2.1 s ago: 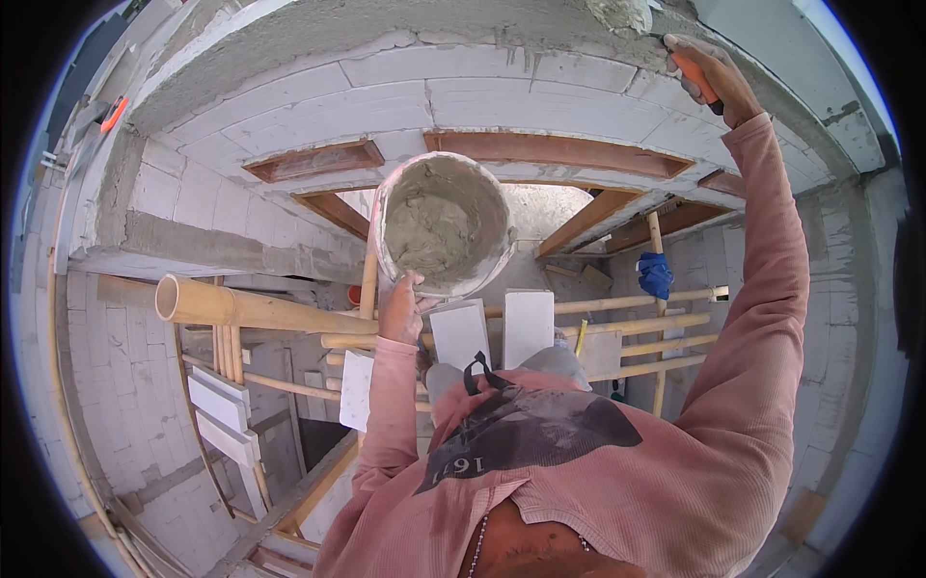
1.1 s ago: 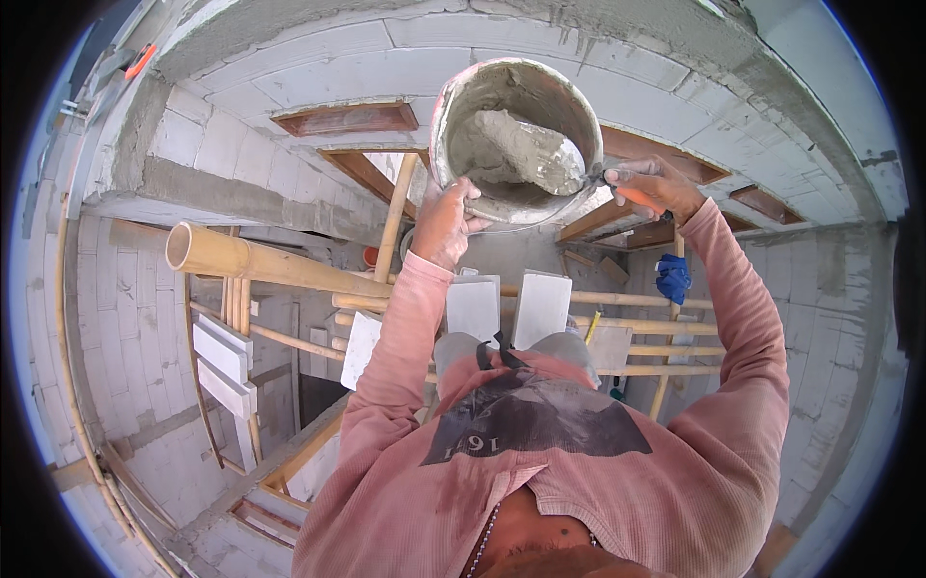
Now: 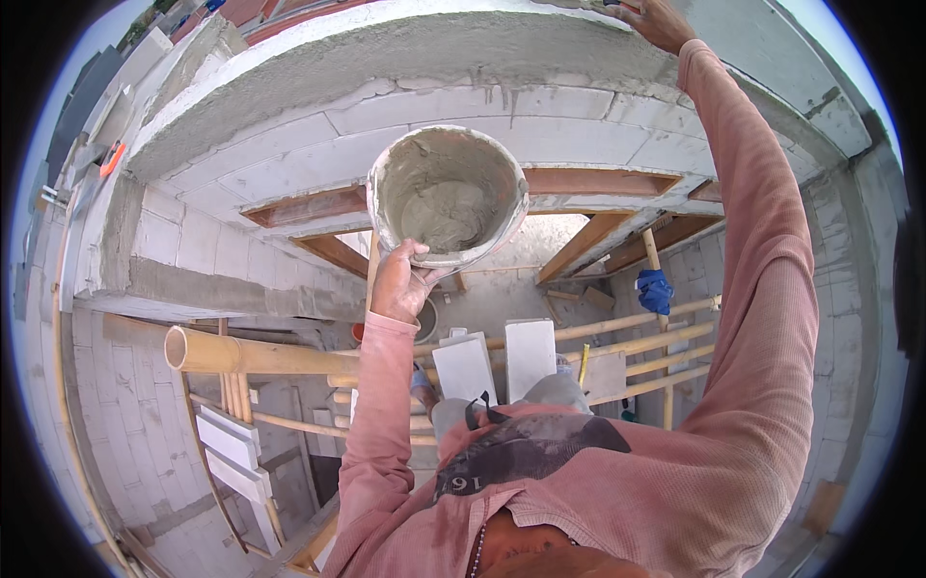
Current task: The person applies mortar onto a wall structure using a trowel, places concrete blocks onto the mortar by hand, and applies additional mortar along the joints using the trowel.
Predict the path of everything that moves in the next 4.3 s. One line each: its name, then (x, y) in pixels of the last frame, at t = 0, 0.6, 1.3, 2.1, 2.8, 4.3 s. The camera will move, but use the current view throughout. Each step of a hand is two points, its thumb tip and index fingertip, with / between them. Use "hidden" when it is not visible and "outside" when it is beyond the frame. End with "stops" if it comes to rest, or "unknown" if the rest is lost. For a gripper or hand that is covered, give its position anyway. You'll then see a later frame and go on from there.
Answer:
red mortar bucket: (447, 197) (443, 186) (444, 207) (414, 158) (414, 178) (391, 138)
trowel with orange handle: (608, 9) (512, 148) (477, 245) (511, 110) (536, 7) outside
left hand: (425, 242)/(426, 230) (407, 228)/(384, 198) (405, 252)/(387, 224) (385, 215)/(388, 205) (382, 233)/(373, 213) (358, 197)/(363, 192)
right hand: (622, 10)/(624, 1) (559, 169)/(562, 165) (505, 239)/(519, 253) outside (529, 1)/outside outside

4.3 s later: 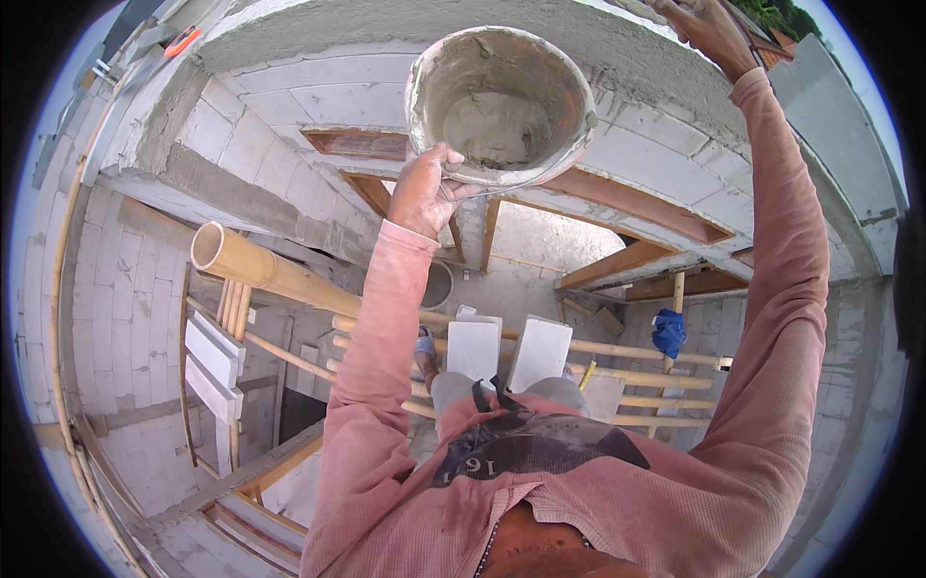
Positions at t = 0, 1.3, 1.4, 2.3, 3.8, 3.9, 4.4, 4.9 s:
red mortar bucket: (499, 107) (505, 138) (506, 145) (449, 138) (539, 174) (537, 180) (498, 179) (424, 132)
trowel with orange handle: (658, 7) (555, 136) (554, 156) outside (563, 207) (559, 208) (497, 223) (528, 39)
left hand: (449, 153)/(453, 150) (452, 167)/(430, 128) (454, 172)/(433, 134) (409, 184)/(416, 186) (485, 204)/(471, 163) (481, 211)/(467, 169) (456, 228)/(436, 189) (399, 184)/(397, 176)
right hand: (649, 4)/outside (580, 171)/(591, 166) (574, 183)/(585, 181) outside (578, 222)/(588, 221) (565, 227)/(573, 228) (518, 228)/(520, 245) (560, 34)/(560, 54)

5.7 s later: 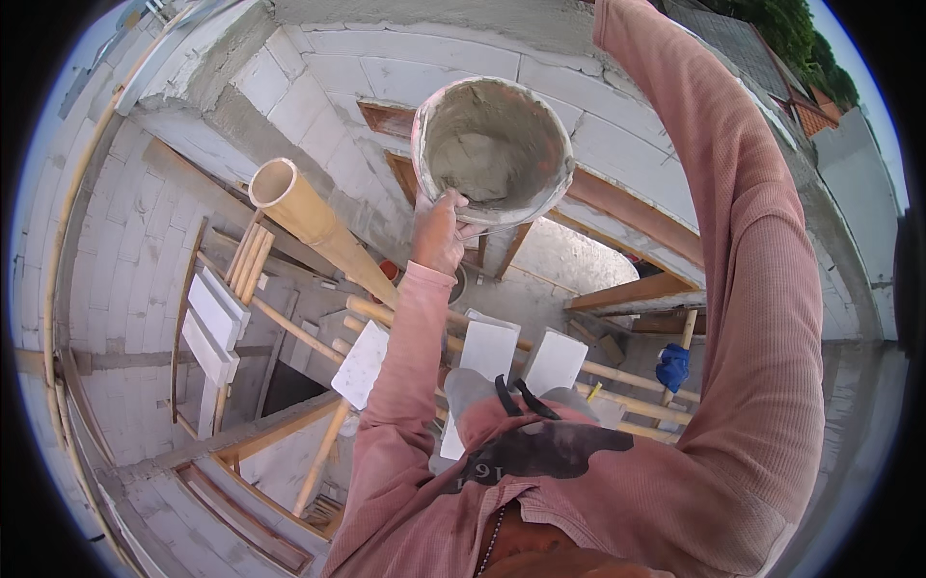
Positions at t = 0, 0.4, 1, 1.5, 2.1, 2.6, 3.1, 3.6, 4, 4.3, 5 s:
red mortar bucket: (492, 150) (516, 138) (571, 189) (565, 148) (546, 164) (559, 168) (613, 165) (615, 180) (583, 157) (568, 171) (596, 196)
trowel with orange handle: (625, 94) (619, 109) (589, 215) (677, 129) (681, 25) (749, 59) (690, 163) (622, 222) (725, 138) (744, 74) (733, 203)
left hand: (452, 191)/(453, 190) (469, 175)/(460, 158) (519, 202)/(514, 165) (508, 173)/(505, 162) (493, 190)/(491, 181) (506, 194)/(500, 172) (565, 182)/(554, 143) (566, 202)/(551, 162) (538, 189)/(527, 166) (523, 205)/(514, 181) (546, 214)/(538, 183)
right hand: outside (655, 127)/(648, 110) (610, 234)/(607, 228) (721, 144)/(707, 150) (694, 27)/(693, 22) (755, 81)/(753, 79) (717, 198)/(717, 190) (651, 230)/(642, 231) (763, 161)/(750, 160) (754, 71)/(751, 57) (759, 221)/(746, 236)

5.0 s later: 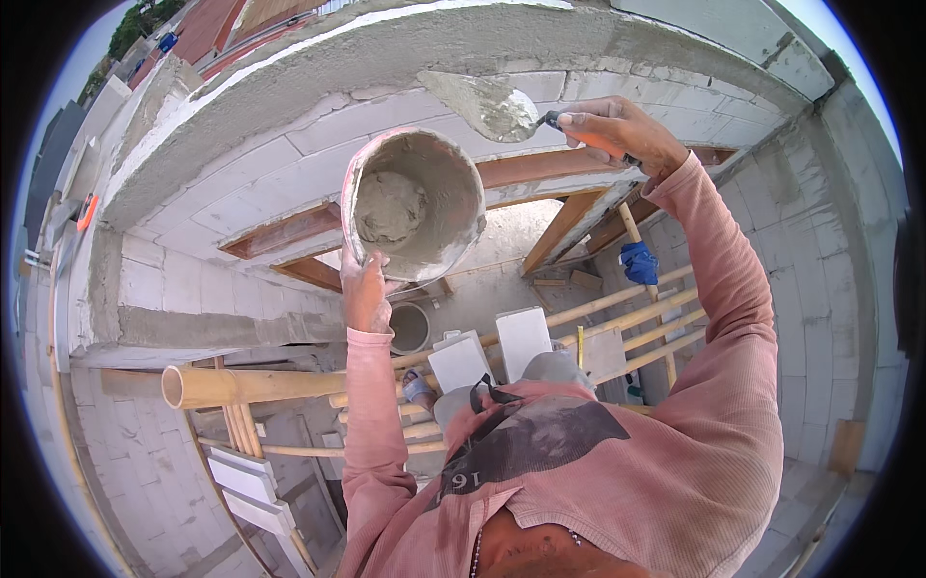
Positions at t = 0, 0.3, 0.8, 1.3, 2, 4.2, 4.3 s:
red mortar bucket: (414, 204) (477, 184) (486, 181) (483, 178) (478, 216) (521, 99) (521, 103)
trowel with orange handle: (527, 116) (530, 159) (499, 171) (529, 167) (479, 244) outside (699, 5)
left hand: (378, 254)/(361, 231) (426, 221)/(410, 195) (430, 221)/(420, 194) (446, 223)/(439, 176) (438, 250)/(427, 202) (491, 136)/(491, 137) (489, 142)/(489, 142)
right hand: (562, 111)/(567, 134) (558, 200)/(554, 182) (551, 224)/(538, 201) (553, 195)/(556, 191) (501, 264)/(506, 255) outside/(714, 12) (711, 8)/(704, 21)

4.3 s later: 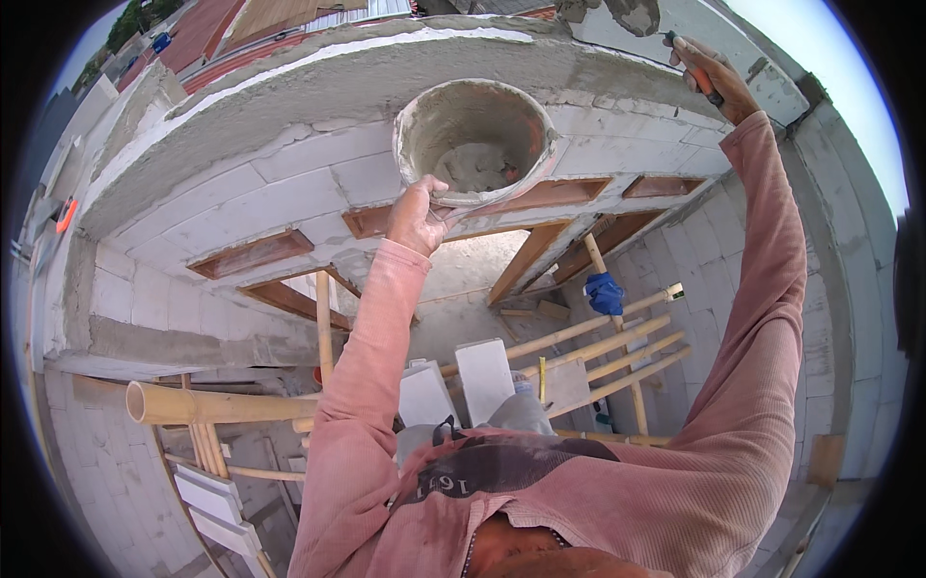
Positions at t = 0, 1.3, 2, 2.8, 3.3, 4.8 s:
red mortar bucket: (475, 142) (574, 321) (576, 380) stops
trowel with orange handle: (663, 35) (584, 337) (581, 381) (585, 392) stops
white concrete block: (485, 380) (485, 380) (485, 380) (489, 361) (482, 361) (399, 306)
left hand: (437, 183)/(439, 183) (542, 332)/(538, 319) (494, 391)/(490, 401) (455, 388)/(454, 403) (458, 390)/(468, 396) (378, 377)/(392, 366)
right hand: (674, 37)/(667, 52) (565, 364)/(571, 351) (592, 391)/(592, 398) (524, 381)/(525, 386) (527, 401)/(525, 406) (462, 375)/(462, 305)

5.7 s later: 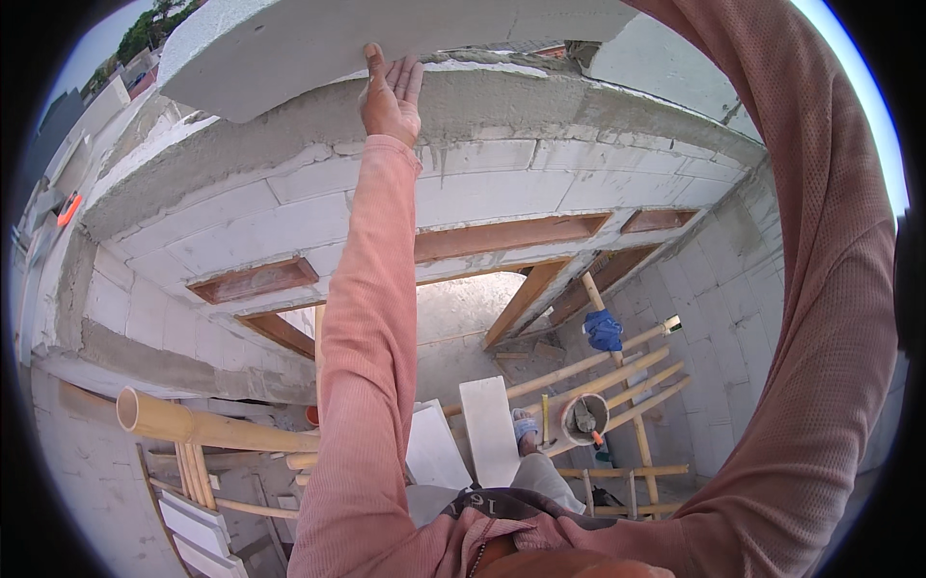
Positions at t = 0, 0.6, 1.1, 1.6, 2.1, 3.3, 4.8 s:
white concrete block: (383, 36) (385, 50) (396, 47) (394, 43) (405, 43) (395, 59) (339, 17)
left hand: (368, 54)/(386, 62) (378, 58)/(384, 76) (322, 64)/(317, 92) (229, 38)/(229, 51) unknown
right hand: outside (464, 8)/outside (457, 7)/outside outside outside outside (412, 21)/outside

